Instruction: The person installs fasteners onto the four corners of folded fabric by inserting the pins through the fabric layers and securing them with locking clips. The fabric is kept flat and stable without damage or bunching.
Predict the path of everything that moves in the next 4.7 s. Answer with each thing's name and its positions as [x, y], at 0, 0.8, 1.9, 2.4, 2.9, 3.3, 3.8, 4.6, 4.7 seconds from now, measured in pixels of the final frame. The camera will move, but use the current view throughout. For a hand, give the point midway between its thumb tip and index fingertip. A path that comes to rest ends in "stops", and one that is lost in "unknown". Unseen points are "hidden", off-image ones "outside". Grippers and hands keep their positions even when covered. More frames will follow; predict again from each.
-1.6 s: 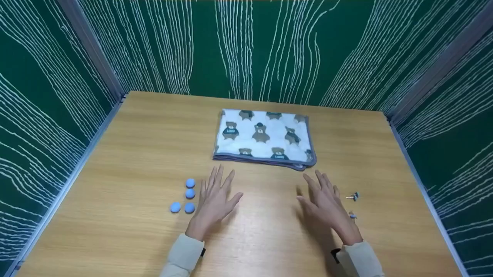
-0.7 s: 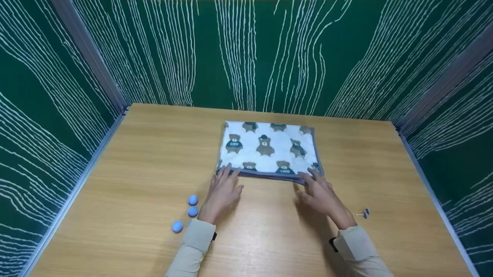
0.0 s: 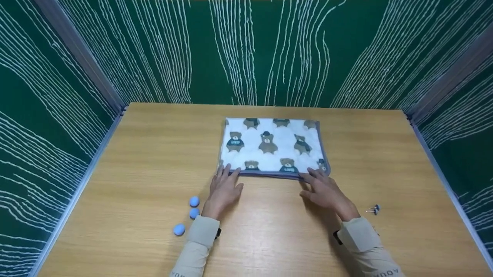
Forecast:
folded bear-print fabric: [273, 148] [275, 165] [273, 192] [273, 196] stops
blue-headed fastener pin: [375, 234] [375, 234] [375, 234] [375, 234] [375, 234] hidden hidden [375, 245] [375, 245]
left hand: [251, 174] [249, 197] [244, 233] [242, 239] [260, 236] [305, 236] [335, 246] [336, 231] [335, 230]
right hand: [310, 181] [314, 202] [318, 233] [320, 238] [345, 235] [375, 230] [382, 237] [383, 244] [382, 244]

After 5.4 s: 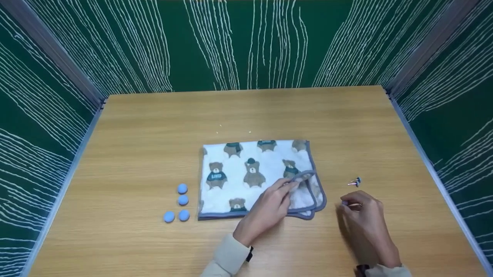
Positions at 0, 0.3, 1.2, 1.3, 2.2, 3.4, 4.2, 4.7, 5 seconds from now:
blue-headed fastener pin: [345, 203] [341, 199] [321, 191] [318, 190] [298, 180] [281, 174] hidden hidden hidden
left hand: [304, 185] [296, 178] [286, 177] [285, 177] [280, 175] [286, 178] [282, 194] [248, 193] [220, 196]
right hand: [351, 200] [348, 197] [328, 189] [325, 189] [307, 179] [290, 173] [296, 176] stops

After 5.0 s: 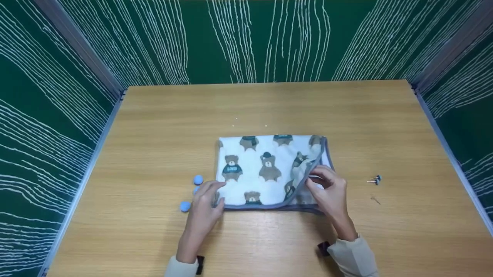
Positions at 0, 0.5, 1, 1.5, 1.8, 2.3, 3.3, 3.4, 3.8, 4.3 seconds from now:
round blue locking clip: [200, 206] [200, 206] [200, 206] [201, 208] [207, 203] [215, 195] [246, 177] [249, 176] [264, 173] [279, 172]
left hand: [236, 188] [218, 196] [214, 202] [214, 205] [221, 200] [229, 193] [258, 177] [261, 176] [275, 174] [291, 173]

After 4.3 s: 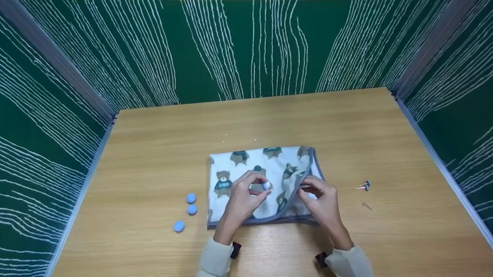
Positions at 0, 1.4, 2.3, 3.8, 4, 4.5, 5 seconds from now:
round blue locking clip: [267, 185] [281, 185] [285, 186] hidden hidden hidden hidden
blue-headed fastener pin: hidden hidden hidden hidden hidden [284, 178] [268, 169]
left hand: [279, 185] [294, 185] [298, 186] [312, 189] [308, 187] [288, 173] [271, 165]
right hand: [308, 184] [309, 187] [309, 188] [311, 186] [308, 187] [308, 168] [298, 161]

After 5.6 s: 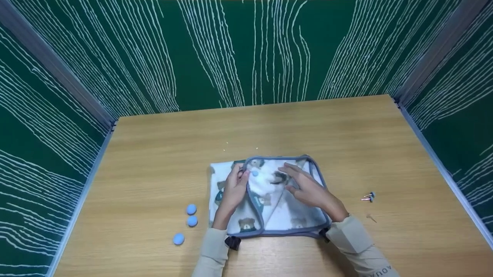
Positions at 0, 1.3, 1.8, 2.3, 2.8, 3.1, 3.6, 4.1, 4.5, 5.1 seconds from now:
left hand: [259, 169] [282, 197] [294, 203] [311, 215] [318, 229] [322, 228] [328, 232] [329, 235] [330, 232] [330, 222]
right hand: [292, 176] [308, 181] [325, 187] [348, 195] [367, 204] [376, 213] [378, 217] [379, 221] [379, 225] [380, 226]

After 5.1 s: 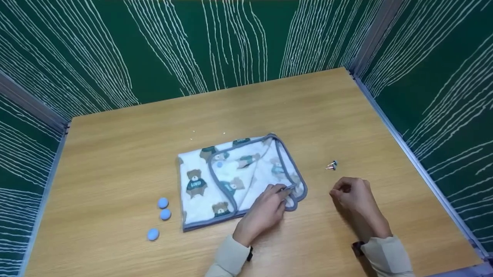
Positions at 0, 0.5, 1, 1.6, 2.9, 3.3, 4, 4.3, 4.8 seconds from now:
thin metal fastener pin: hidden [335, 187] [333, 184] [322, 179] [285, 172] [274, 172] [268, 171] hidden hidden
left hand: [298, 193] [296, 187] [291, 182] [282, 176] [270, 170] [270, 170] [273, 173] [277, 177] [271, 185]
right hand: [343, 189] [342, 185] [339, 181] [331, 176] [292, 169] [282, 168] [276, 167] stops

